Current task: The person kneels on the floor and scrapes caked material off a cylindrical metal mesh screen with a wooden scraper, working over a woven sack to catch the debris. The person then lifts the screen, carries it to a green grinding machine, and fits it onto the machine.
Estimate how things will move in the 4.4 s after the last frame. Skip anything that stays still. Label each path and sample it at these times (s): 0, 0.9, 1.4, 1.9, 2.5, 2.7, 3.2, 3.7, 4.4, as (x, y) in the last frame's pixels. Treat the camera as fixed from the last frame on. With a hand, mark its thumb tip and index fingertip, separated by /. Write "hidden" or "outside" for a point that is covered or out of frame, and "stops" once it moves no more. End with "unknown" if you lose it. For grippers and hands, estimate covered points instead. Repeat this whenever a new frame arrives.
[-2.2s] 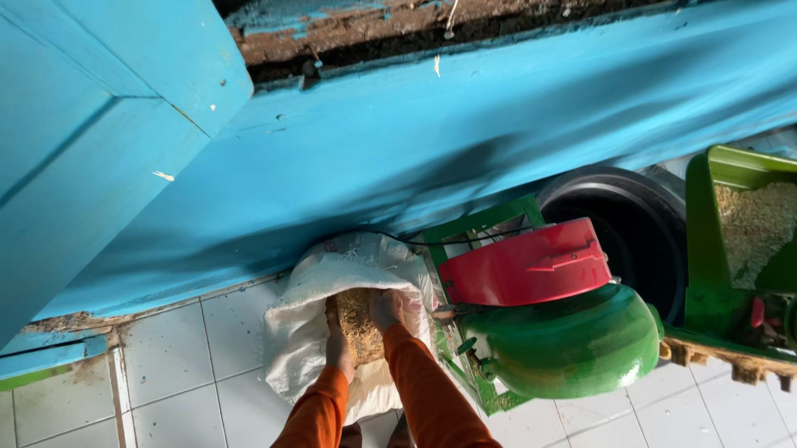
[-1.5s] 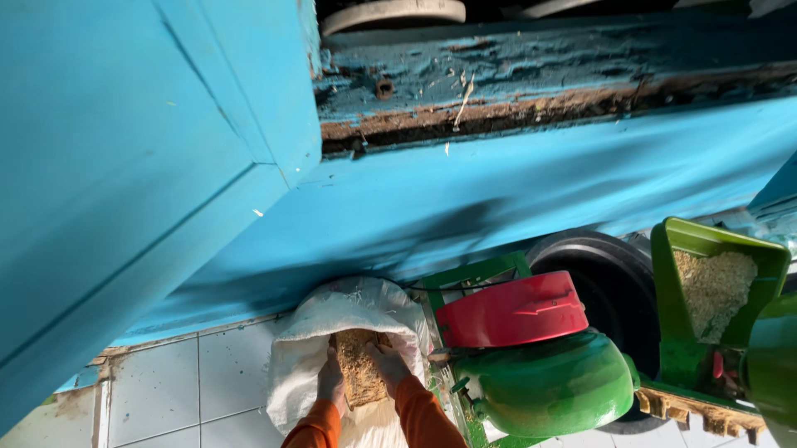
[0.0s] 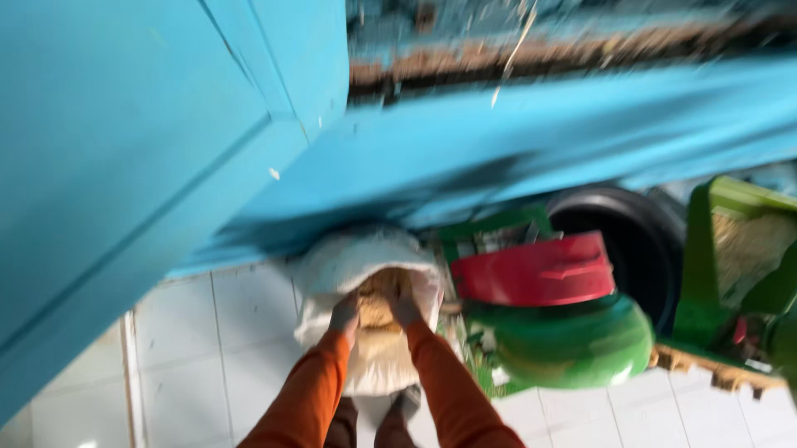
cylindrical metal mesh screen: (377, 302) (377, 272) (390, 293) (392, 279) (388, 281) (387, 278) (388, 276) (384, 276) (382, 271)
left hand: (359, 273)/(363, 268) (349, 278)/(366, 276) (361, 303)/(379, 314) (374, 298)/(383, 283) (371, 291)/(383, 281) (370, 290)/(383, 279) (366, 284)/(386, 266) (361, 296)/(363, 265) (357, 285)/(366, 298)
right hand: (384, 262)/(397, 250) (398, 272)/(397, 276) (409, 262)/(419, 252) (410, 287)/(406, 268) (385, 300)/(424, 280) (394, 291)/(420, 274) (384, 300)/(415, 275) (400, 285)/(397, 277) (401, 285)/(420, 262)

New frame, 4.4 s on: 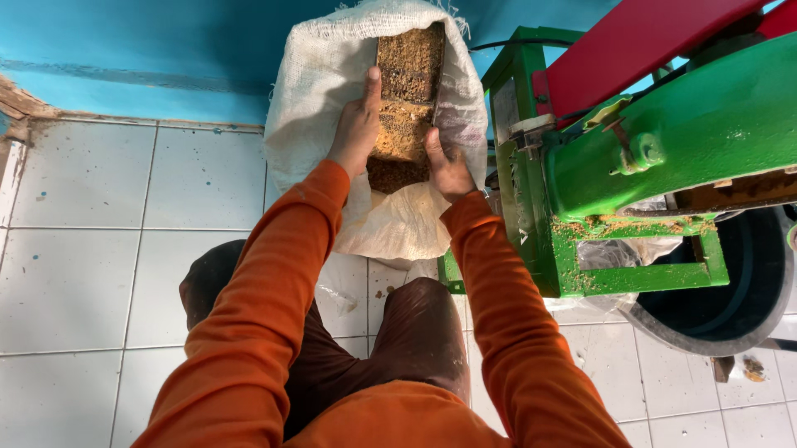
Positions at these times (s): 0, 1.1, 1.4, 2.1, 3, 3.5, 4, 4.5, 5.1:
left hand: (373, 67)/(375, 126) (380, 75)/(394, 89) (386, 85)/(385, 95) (360, 71)/(387, 70) (369, 69)/(395, 69) (368, 69)/(399, 71) (369, 74)/(392, 76) (369, 80)/(387, 99) (369, 79)/(385, 101)
right hand: (429, 126)/(451, 135) (460, 91)/(419, 88) (467, 76)/(429, 72) (436, 131)/(437, 161) (416, 152)/(427, 142) (478, 297)/(480, 297) (518, 406)/(533, 400) (413, 156)/(465, 124) (432, 128)/(445, 124)

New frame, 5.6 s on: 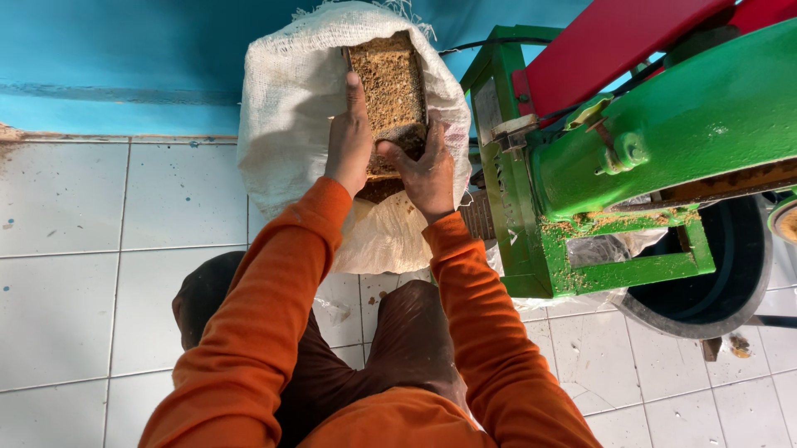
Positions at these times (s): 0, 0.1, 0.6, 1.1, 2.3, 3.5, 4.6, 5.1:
left hand: (347, 78)/(362, 133) (347, 82)/(363, 135) (362, 101)/(377, 146) (379, 104)/(383, 95) (356, 77)/(374, 79) (351, 87)/(380, 84) (358, 82)/(371, 78) (356, 95)/(370, 96)
right hand: (380, 146)/(424, 106) (395, 138)/(426, 110) (403, 122)/(412, 126) (393, 107)/(437, 96) (418, 114)/(426, 97) (374, 130)/(371, 95) (374, 159)/(375, 123) (374, 136)/(398, 87)

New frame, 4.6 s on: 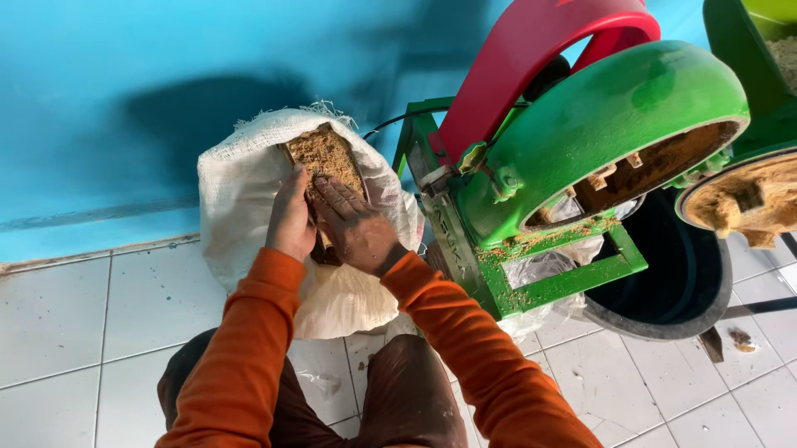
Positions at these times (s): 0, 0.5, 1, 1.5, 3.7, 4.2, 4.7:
cylindrical metal mesh screen: (327, 180) (324, 187) (327, 187) (324, 184) (332, 191) (332, 192) (337, 196)
flat wooden scraper: hidden hidden hidden hidden hidden (396, 172) (334, 217)
left hand: (299, 166)/(312, 161) (299, 177)/(314, 175) (298, 174)/(316, 169) (300, 171)/(317, 163) (310, 183)/(317, 194) (294, 179)/(309, 176) (294, 173)/(298, 169)
right hand: (323, 226)/(319, 196) (320, 206)/(332, 164) (336, 233)/(340, 193) (331, 214)/(330, 179) unknown

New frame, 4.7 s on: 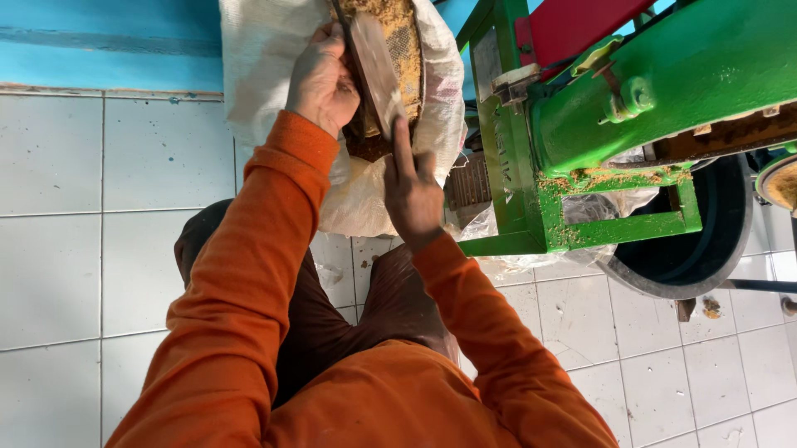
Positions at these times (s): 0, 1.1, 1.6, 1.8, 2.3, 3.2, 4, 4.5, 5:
cylindrical metal mesh screen: (386, 65) (380, 54) (385, 66) (380, 54) (385, 59) (390, 63) (392, 64) (383, 43) (384, 50)
flat wooden scraper: (382, 90) (401, 139) (415, 108) (414, 122) (433, 131) (428, 137) (380, 71) (425, 90) (416, 114)
left hand: (339, 19)/(345, 14) (337, 21)/(344, 24) (352, 4)/outside outside (357, 3)/outside (363, 32)/(366, 20) (333, 5)/outside (365, 13)/outside (352, 3)/outside
right hand: (390, 160)/(398, 129) (413, 192)/(424, 159) (421, 172)/(434, 142) (416, 183)/(431, 150) (430, 186)/(447, 153) (425, 191)/(445, 159) (390, 153)/(407, 115) (422, 164)/(444, 127) (407, 181)/(425, 149)

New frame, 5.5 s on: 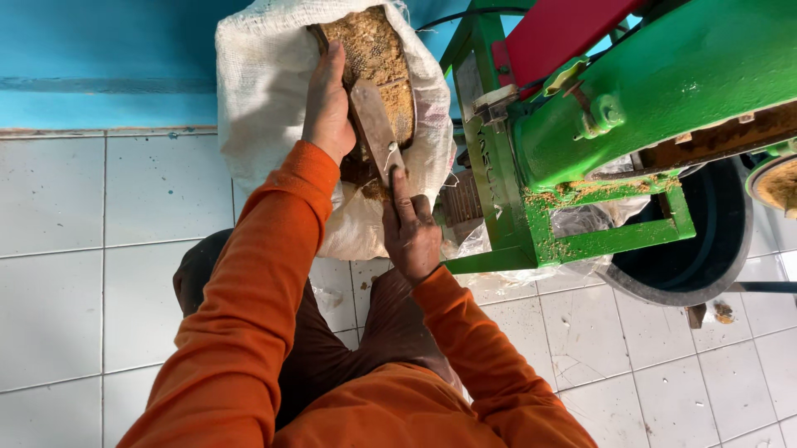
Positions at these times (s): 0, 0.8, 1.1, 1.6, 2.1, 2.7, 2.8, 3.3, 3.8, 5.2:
cylindrical metal mesh screen: (374, 85) (371, 82) (370, 65) (372, 87) (371, 83) (367, 85) (371, 85) stops
flat wooden scraper: (380, 142) (395, 137) (406, 160) (396, 133) (408, 151) (399, 103) (373, 95) (389, 97) (410, 160) (409, 168)
left hand: (339, 46)/(339, 37) (337, 42)/(339, 31) (350, 58)/(357, 44) (341, 51)/(352, 47) (334, 46)/(359, 39) (331, 56)/(356, 54) (327, 57)/(354, 56) (332, 55)/(357, 55) (327, 46)/(351, 48) (349, 34)/(354, 23)
right hand: (401, 196)/(415, 165) (404, 202)/(417, 170) (411, 213)/(425, 180) (401, 191)/(417, 156) (408, 205)/(425, 171) (401, 178)/(418, 143) (388, 170)/(403, 134) (400, 175)/(415, 140) (411, 218)/(426, 186) (416, 229)/(430, 195)

